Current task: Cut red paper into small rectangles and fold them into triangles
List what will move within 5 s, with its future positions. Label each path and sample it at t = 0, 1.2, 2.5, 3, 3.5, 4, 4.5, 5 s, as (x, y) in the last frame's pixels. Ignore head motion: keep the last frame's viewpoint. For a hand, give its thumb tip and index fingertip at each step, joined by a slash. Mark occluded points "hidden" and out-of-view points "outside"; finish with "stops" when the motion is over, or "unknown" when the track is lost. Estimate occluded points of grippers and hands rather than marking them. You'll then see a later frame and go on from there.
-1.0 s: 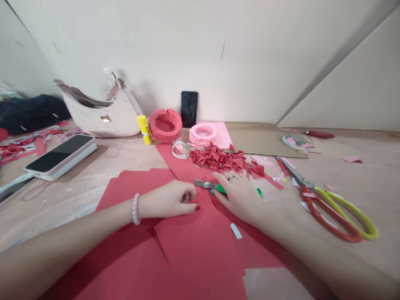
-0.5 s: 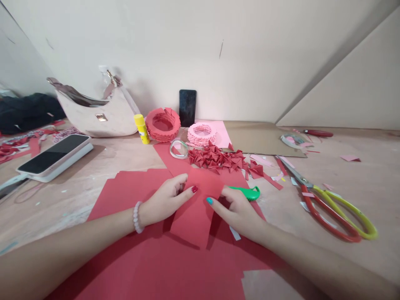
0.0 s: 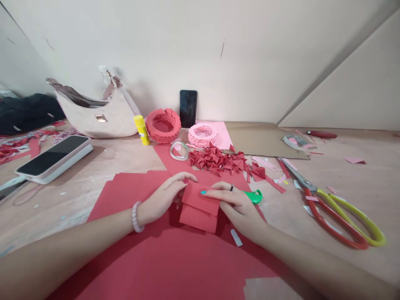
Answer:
folded red paper piece: (201, 207) (206, 206) (206, 212) (204, 206) (198, 216) (201, 205) (203, 203) (207, 206)
left hand: (190, 183)/(195, 182) (199, 198)/(194, 206) (201, 200)/(189, 209) (199, 193)/(189, 203) (197, 200)/(196, 205) (197, 198)/(200, 199) (196, 190)/(194, 193) (194, 192)/(192, 200)
right hand: (220, 198)/(201, 197) (214, 198)/(209, 186) (215, 190)/(209, 190) (218, 190)/(216, 192) (211, 200)/(220, 217) (219, 202)/(224, 217) (215, 193)/(221, 207) (212, 197)/(205, 194)

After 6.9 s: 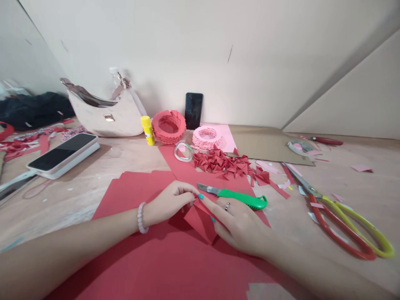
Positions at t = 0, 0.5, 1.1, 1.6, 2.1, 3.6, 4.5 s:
folded red paper piece: (203, 219) (211, 211) (217, 204) (216, 209) (211, 217) (214, 222) (215, 227)
left hand: (195, 197)/(199, 204) (200, 198)/(206, 196) (199, 198)/(202, 198) (197, 192)/(190, 202) (206, 202)/(207, 209) (205, 210)/(204, 218) (206, 216)/(204, 224)
right hand: (218, 215)/(200, 198) (221, 204)/(203, 190) (223, 189)/(212, 180) (220, 195)/(211, 187) (223, 208)/(206, 205) (217, 204)/(212, 209) (215, 205)/(213, 212)

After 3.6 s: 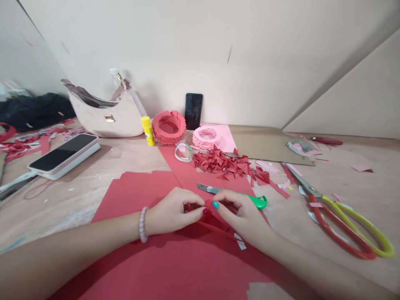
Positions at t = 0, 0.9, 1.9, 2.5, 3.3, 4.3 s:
green utility knife: (253, 200) (253, 200) (253, 200) (253, 200) (253, 200) (240, 192)
folded red paper piece: (214, 222) (215, 227) (213, 229) (210, 222) (202, 210) (208, 212)
left hand: (205, 210)/(204, 218) (206, 215)/(204, 224) (202, 215)/(201, 222) (195, 203)/(191, 216) (204, 214)/(206, 199) (203, 233)/(210, 210)
right hand: (217, 204)/(212, 209) (215, 205)/(213, 212) (217, 212)/(213, 219) (229, 214)/(225, 219) (215, 213)/(208, 213) (242, 197)/(233, 193)

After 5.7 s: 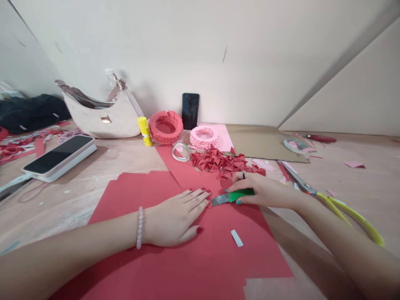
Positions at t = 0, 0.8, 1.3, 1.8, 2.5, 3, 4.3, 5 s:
green utility knife: (236, 196) (239, 192) (237, 202) (235, 203) (236, 202) (235, 201) (231, 204) (230, 202)
left hand: (202, 231)/(210, 202) (189, 223)/(210, 200) (200, 225)/(208, 196) unknown
right hand: (238, 200)/(228, 199) (240, 196)/(232, 194) (243, 206)/(232, 205) (238, 210)/(228, 207) (236, 207)/(233, 206) stops

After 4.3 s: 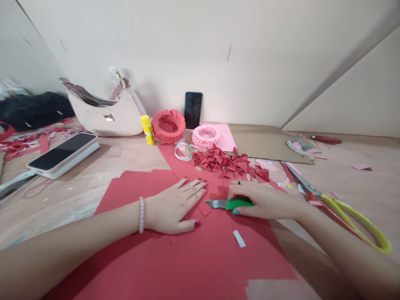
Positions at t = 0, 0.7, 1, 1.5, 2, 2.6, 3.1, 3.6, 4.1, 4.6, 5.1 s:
green utility knife: (235, 204) (234, 203) (232, 203) (228, 200) (224, 198) (223, 198) (220, 197) (218, 187) (226, 189) stops
narrow red paper strip: hidden hidden hidden hidden hidden hidden hidden hidden (212, 219) (270, 151) (281, 161)
right hand: (238, 208)/(239, 208) (238, 205)/(239, 206) (236, 205)/(236, 206) (231, 201)/(231, 205) (226, 197)/(226, 201) (225, 197)/(226, 202) (224, 196)/(222, 201) (223, 189)/(216, 187) (216, 203)/(212, 208) (285, 153)/(281, 154) (287, 156)/(278, 153)

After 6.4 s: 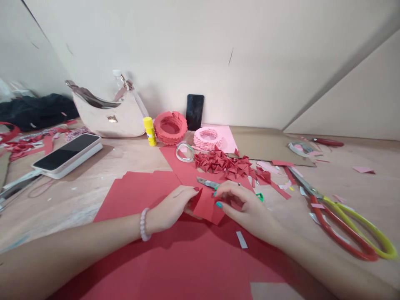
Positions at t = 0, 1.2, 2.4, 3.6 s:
green utility knife: (219, 187) (227, 190) (234, 215) (241, 219)
folded red paper piece: (204, 203) (197, 196) (198, 203) (200, 202)
left hand: (196, 189)/(200, 203) (191, 180)/(192, 170) (195, 198)/(212, 189) (198, 204)/(212, 192)
right hand: (222, 202)/(215, 201) (230, 192)/(226, 185) (240, 222)/(224, 217) (242, 223)/(228, 213)

